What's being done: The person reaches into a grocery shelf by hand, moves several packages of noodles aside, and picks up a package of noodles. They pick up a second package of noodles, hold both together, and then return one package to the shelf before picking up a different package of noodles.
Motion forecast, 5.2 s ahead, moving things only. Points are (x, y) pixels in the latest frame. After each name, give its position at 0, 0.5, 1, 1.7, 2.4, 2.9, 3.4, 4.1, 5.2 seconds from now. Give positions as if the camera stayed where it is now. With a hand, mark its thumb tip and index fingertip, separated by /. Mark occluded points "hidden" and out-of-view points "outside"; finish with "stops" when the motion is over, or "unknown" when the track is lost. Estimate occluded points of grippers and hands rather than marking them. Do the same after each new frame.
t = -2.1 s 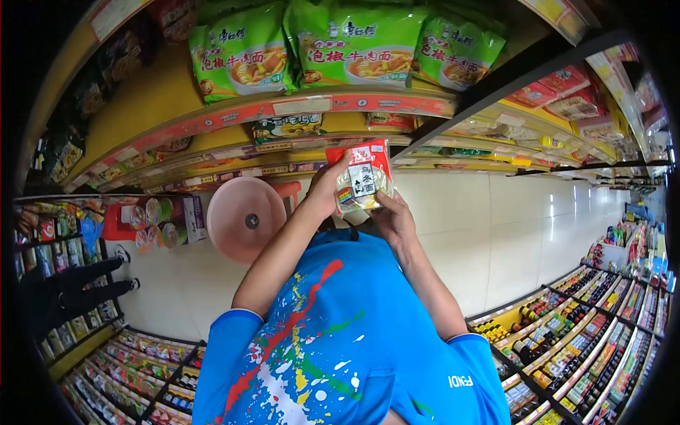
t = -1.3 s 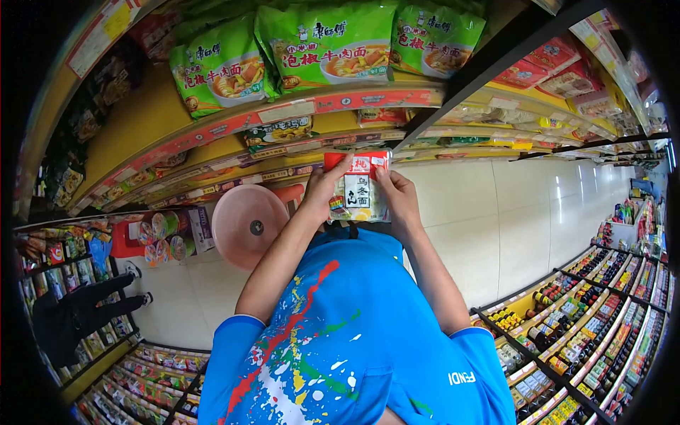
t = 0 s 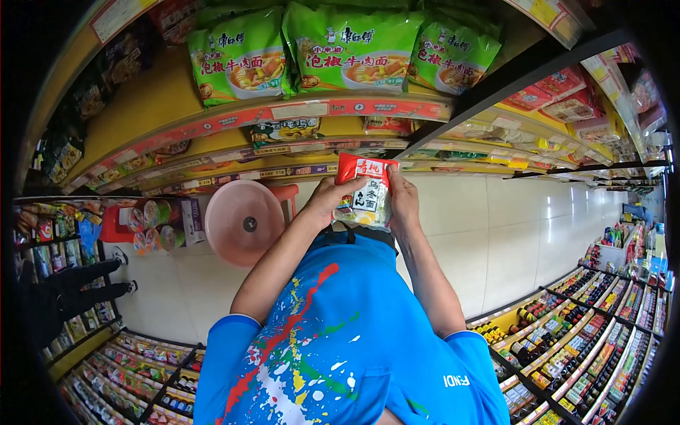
red and white udon noodle pack: (363, 191) (363, 192) (358, 182) (352, 182) (308, 211) (303, 215) (308, 211) (323, 203) hidden
red and white udon noodle pack: hidden hidden hidden hidden hidden hidden hidden (385, 189) (350, 204)
left hand: (364, 181)/(368, 179) (362, 182)/(365, 177) (353, 175)/(357, 170) (353, 188)/(354, 179) (306, 212)/(303, 203) (301, 218)/(297, 208) (305, 214)/(302, 204) (321, 179)/(333, 183) (334, 190)/(338, 193)
right hand: (394, 168)/(378, 175) (394, 170)/(377, 176) (380, 195)/(374, 197) (371, 190)/(368, 193) (345, 111)/(342, 108) (357, 90)/(352, 83) (362, 94)/(361, 96) (397, 215)/(395, 213) (370, 226)/(368, 223)

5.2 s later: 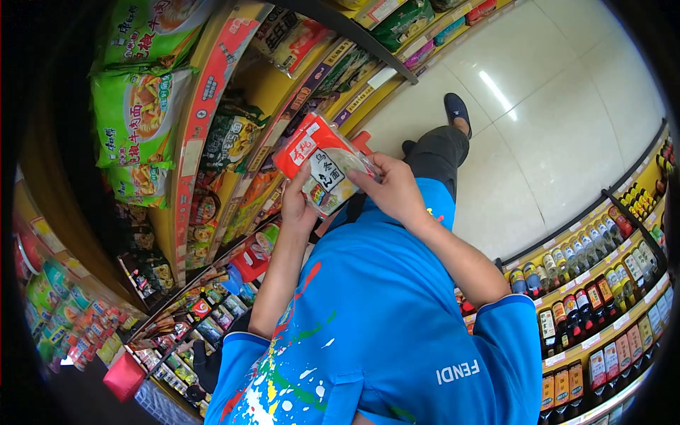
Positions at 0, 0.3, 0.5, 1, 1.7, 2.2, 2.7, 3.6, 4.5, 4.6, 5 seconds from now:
red and white udon noodle pack: hidden hidden hidden hidden (311, 176) (300, 196) (290, 191) hidden hidden hidden hidden
red and white udon noodle pack: (323, 165) (323, 166) (322, 168) (320, 168) (258, 85) hidden hidden hidden hidden hidden hidden
left hand: (300, 163)/(317, 156) (279, 160)/(310, 146) (281, 158)/(307, 146) (276, 159)/(309, 148) (292, 178)/(302, 169) (280, 201)/(290, 187) (282, 201)/(284, 187) (268, 190)/(276, 159) (265, 176)/(278, 152) (269, 160)/(281, 139) (277, 92)/(281, 82)
right hand: (352, 176)/(355, 170) (350, 177)/(355, 168) (345, 177)/(350, 170) (337, 180)/(346, 169) (269, 90)/(283, 81) (229, 74)/(231, 58) (246, 88)/(245, 77) (276, 61)/(276, 48) (271, 72)/(269, 62) (287, 89)/(287, 84) (436, 158)/(431, 144)

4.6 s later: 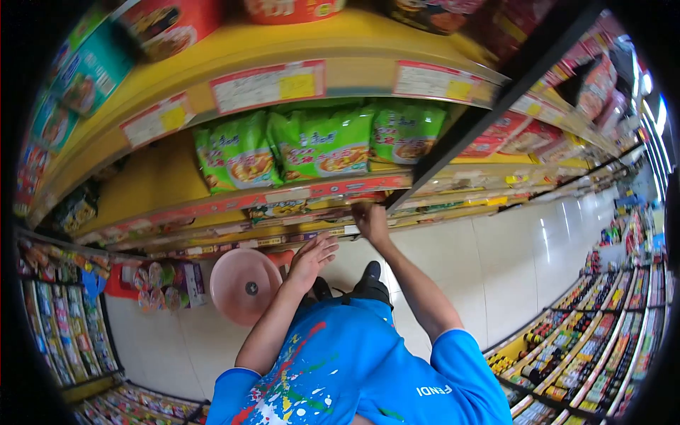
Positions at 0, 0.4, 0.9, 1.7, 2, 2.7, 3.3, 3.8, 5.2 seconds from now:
yellow cart noodle pack with red corner: (376, 193) (376, 193) (376, 193) (376, 193) hidden hidden (404, 265) (410, 272) (412, 269)
left hand: (321, 243)/(329, 235) (348, 209)/(348, 202) (359, 220)/(361, 214) (348, 187)/(337, 184) (376, 189)/(353, 173) (368, 173)/(355, 162) (389, 258)/(394, 256) (387, 252)/(398, 256) (389, 249)/(401, 250)
right hand: (355, 213)/(355, 210) (395, 295)/(394, 288) (427, 312)/(422, 306) (437, 294)/(433, 290) (428, 296)/(425, 292) (429, 292)/(426, 287) (419, 272)/(407, 256) (415, 287)/(405, 268) (460, 404)/(485, 399)

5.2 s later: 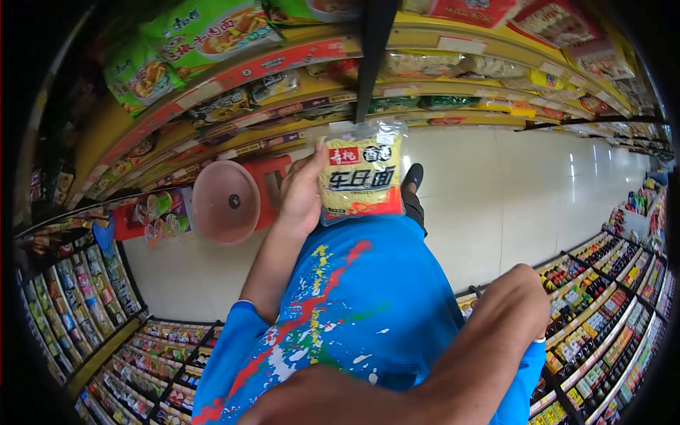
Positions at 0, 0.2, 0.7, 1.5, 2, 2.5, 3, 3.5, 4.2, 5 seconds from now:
yellow cart noodle pack with red corner: (361, 173) (360, 171) (354, 166) (359, 172) (366, 173) (365, 174) (369, 176) (394, 174) stops
yellow cart noodle pack with red corner: hidden hidden hidden hidden hidden hidden hidden hidden (334, 75) (325, 165)
left hand: (319, 143)/(345, 145) (315, 140)/(344, 143) (304, 135)/(333, 135) (318, 137)/(346, 140) (364, 180)/(365, 160) (366, 181)/(366, 164) (367, 183)/(369, 162) (329, 58)/(316, 46) (326, 46)/(317, 42) (319, 167)/(322, 147)
right hand: outside outside (411, 160)/(419, 135) (368, 203)/(366, 177) (378, 195)/(373, 177) (379, 198)/(373, 178) (378, 195)/(372, 177) (400, 189)/(394, 173) unknown

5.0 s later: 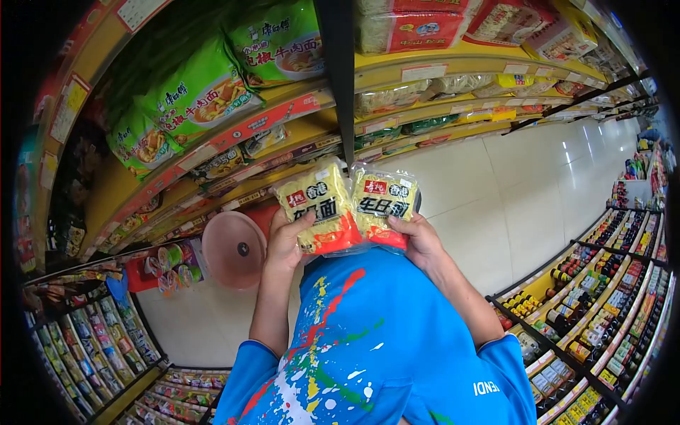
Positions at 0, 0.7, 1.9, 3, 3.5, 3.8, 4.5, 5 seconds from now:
yellow cart noodle pack with red corner: (382, 207) (390, 210) (393, 209) (383, 203) (349, 206) (331, 197) (342, 206) (342, 208)
yellow cart noodle pack with red corner: (318, 209) (336, 217) (337, 213) (304, 206) (341, 210) (326, 199) (337, 203) (338, 203)
left hand: (313, 212)/(313, 193) (331, 213)/(332, 197) (317, 198)/(327, 190) (269, 193)/(286, 188) (341, 208)/(340, 191) (329, 203)/(325, 181) (340, 213)/(331, 186) (335, 203)/(332, 186)
right hand: (390, 219)/(381, 208) (398, 213)/(385, 206) (408, 205)/(387, 205) (391, 223)/(388, 202) (360, 220)/(374, 195) (366, 219)/(377, 197) (364, 235)/(366, 213) (364, 235)/(367, 214)

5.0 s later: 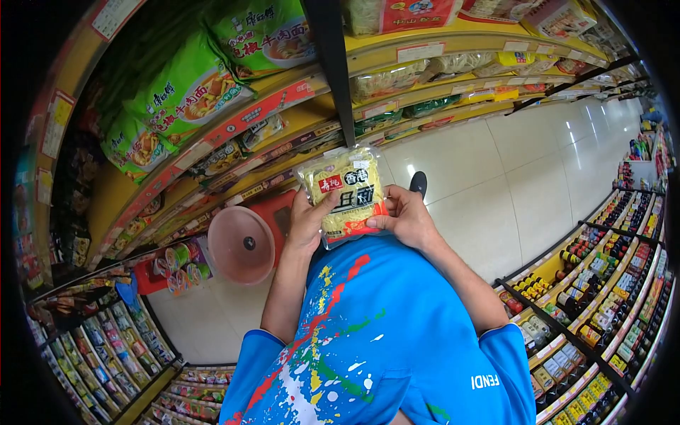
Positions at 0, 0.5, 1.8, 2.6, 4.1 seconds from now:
clear and yellow dried noodle pack: (388, 80) (388, 80) (388, 80) (388, 80) (407, 73)
left hand: (336, 192)/(333, 174) (324, 183)/(324, 171) (282, 84)/(280, 81) (300, 95)/(291, 94) (372, 62)/(369, 68)
right hand: (369, 223)/(370, 201) (369, 219)/(369, 195) (453, 285)/(452, 284) (451, 269)/(451, 269) (501, 231)/(500, 229)

